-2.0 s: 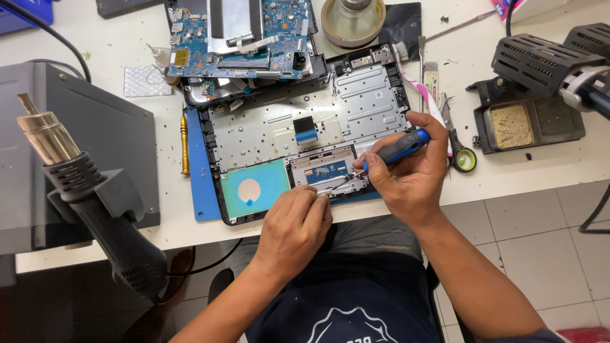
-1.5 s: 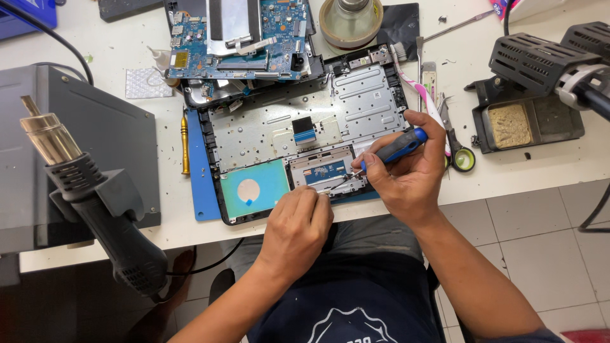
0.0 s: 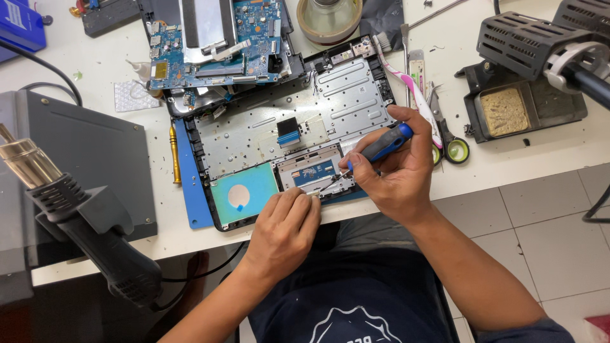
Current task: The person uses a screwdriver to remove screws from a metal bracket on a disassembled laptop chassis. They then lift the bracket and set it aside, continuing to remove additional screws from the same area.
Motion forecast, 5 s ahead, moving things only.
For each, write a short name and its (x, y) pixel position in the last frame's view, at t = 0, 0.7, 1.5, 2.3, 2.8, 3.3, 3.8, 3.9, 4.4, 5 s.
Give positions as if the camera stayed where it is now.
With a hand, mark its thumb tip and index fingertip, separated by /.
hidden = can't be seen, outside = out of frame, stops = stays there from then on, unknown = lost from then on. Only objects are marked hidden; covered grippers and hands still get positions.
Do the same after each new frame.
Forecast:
blue and black screwdriver: (374, 151) (368, 161) (366, 161) (356, 172) (337, 180) (331, 177) (329, 178) (329, 180) (330, 181) (323, 183)
left hand: (316, 204)/(316, 201) (313, 207)/(313, 201) (310, 208)/(314, 201) (308, 211)/(312, 203) (304, 213)/(312, 202) (309, 209)/(310, 205) stops
right hand: (352, 160)/(391, 110) (346, 167)/(379, 123) (344, 169)/(377, 128) (335, 179)/(359, 147) (313, 187)/(321, 163) (314, 186)/(319, 159) (315, 189)/(318, 155) (315, 189)/(318, 156) (317, 190)/(322, 159) (311, 194)/(309, 162)

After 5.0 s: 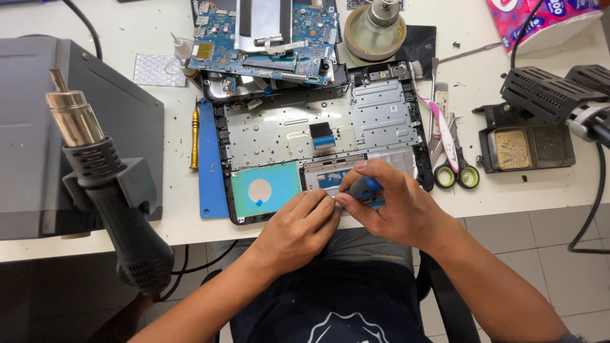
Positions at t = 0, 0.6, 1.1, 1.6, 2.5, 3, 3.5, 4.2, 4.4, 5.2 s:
blue and black screwdriver: (362, 188) (349, 196) (348, 197) (349, 194) (346, 195) (344, 197) (345, 198) (342, 196) (346, 198) (346, 203)
left hand: (339, 214)/(338, 209) (336, 215)/(334, 211) (330, 212)/(334, 208) (334, 214)/(330, 216) (318, 204)/(327, 189) (323, 208)/(335, 188) (340, 203)/(344, 167) (340, 202)/(342, 167) (340, 203)/(339, 164) (343, 209)/(333, 164)
right hand: (344, 197)/(355, 166) (336, 201)/(326, 182) (340, 208)/(337, 189) (335, 209)/(343, 186) (329, 215)/(343, 188) (332, 205)/(334, 183) (329, 210)/(345, 190) (331, 207)/(333, 184) (336, 217)/(329, 181) (335, 211)/(359, 201)

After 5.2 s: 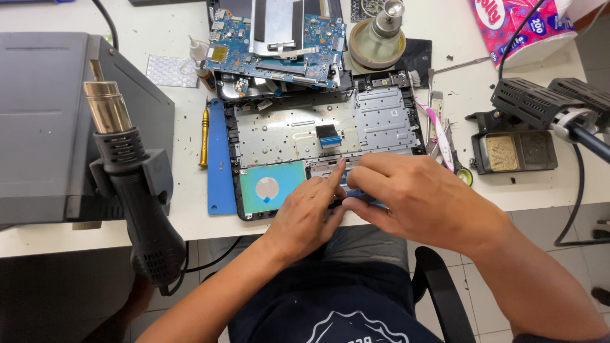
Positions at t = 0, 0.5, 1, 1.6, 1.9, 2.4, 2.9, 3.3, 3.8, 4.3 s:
blue and black screwdriver: (358, 194) (361, 193) (353, 202) (358, 196) (357, 193) (354, 192) (367, 188) (360, 189) (370, 184) (364, 192)
left hand: (350, 205)/(342, 161) (344, 203)/(343, 161) (344, 198)/(336, 203) (349, 201)/(344, 160) (347, 202)/(341, 157) (347, 202)/(335, 154) (362, 213)/(353, 185) (359, 195)/(357, 189) (330, 194)/(333, 168) (276, 162)/(276, 149)
right hand: (348, 202)/(370, 193) (350, 202)/(370, 187) (348, 208)/(351, 196) (347, 203)/(367, 195) (346, 208)/(365, 190) (344, 198)/(364, 190) (338, 199)/(379, 175) (337, 206)/(340, 145) (351, 196)/(365, 178) (361, 204)/(349, 181)

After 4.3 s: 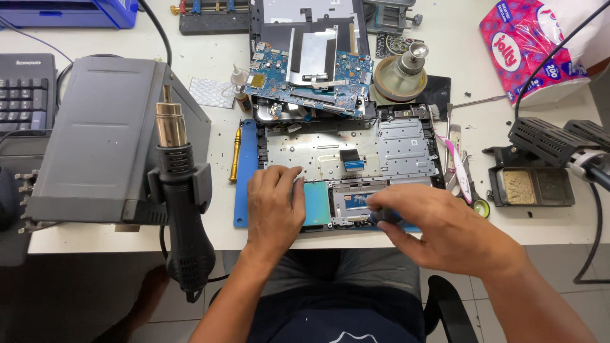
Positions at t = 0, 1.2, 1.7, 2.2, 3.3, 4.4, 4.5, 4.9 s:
right hand: (382, 226)/(372, 204) (373, 222)/(390, 202) (379, 217)/(392, 198) (371, 228)/(388, 210) (388, 227)/(367, 206) (391, 232)/(351, 196) (382, 229)/(357, 190) (372, 222)/(364, 175)

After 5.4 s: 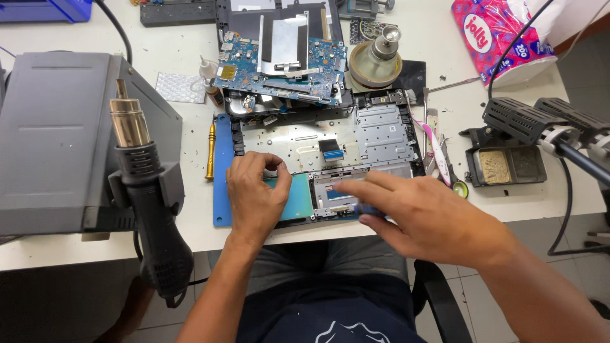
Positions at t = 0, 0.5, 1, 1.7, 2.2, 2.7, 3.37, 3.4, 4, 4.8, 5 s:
blue and black screwdriver: (370, 209) (370, 208) (392, 187) (406, 174) (398, 177) (397, 187) (404, 187) (404, 187) (393, 203) (393, 197) (397, 195)
left hand: (281, 168)/(281, 169) (281, 161)/(283, 168) (271, 165)/(274, 163) (317, 193)/(323, 197) (314, 192)/(322, 196) (311, 188)/(319, 190) (310, 198)/(313, 177) (317, 206)/(313, 175) (347, 214)/(323, 183) (349, 216)/(326, 193) (337, 211)/(332, 210)
right hand: (363, 219)/(333, 186) (371, 216)/(339, 192) (382, 201)/(377, 173) (402, 178)/(421, 156) (393, 182)/(413, 160) (388, 190)/(414, 171) (396, 187)/(419, 168) (397, 186)/(420, 168) (380, 200)/(400, 192) (387, 197)/(402, 180) (390, 195)/(405, 178)

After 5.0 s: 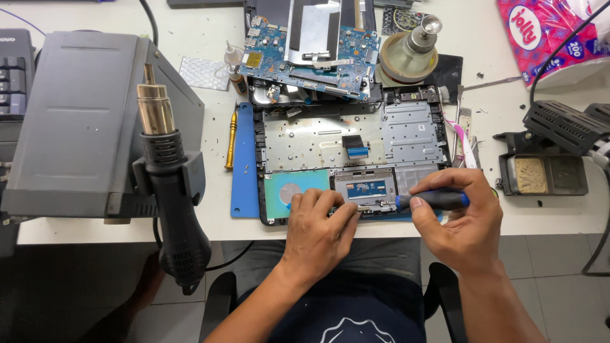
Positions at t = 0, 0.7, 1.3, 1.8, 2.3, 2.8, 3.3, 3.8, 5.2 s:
blue and black screwdriver: (423, 201) (424, 193) (421, 196) (420, 200) (412, 202) (412, 203) (400, 213) (386, 217) (366, 209)
left hand: (357, 212)/(352, 210) (344, 212)/(342, 215) (344, 215)/(344, 217) (349, 218)/(346, 218) (341, 223)/(347, 215) (340, 222)/(345, 216) (338, 224)/(346, 216) (335, 226)/(346, 217) (360, 223)/(358, 198)
right hand: (416, 200)/(434, 184) (419, 187)/(437, 176) (416, 190)/(435, 179) (414, 199)/(430, 182) (405, 204)/(417, 184) (403, 204)/(413, 188) (392, 213)/(412, 203) (373, 220)/(382, 218) (375, 243)/(334, 201)

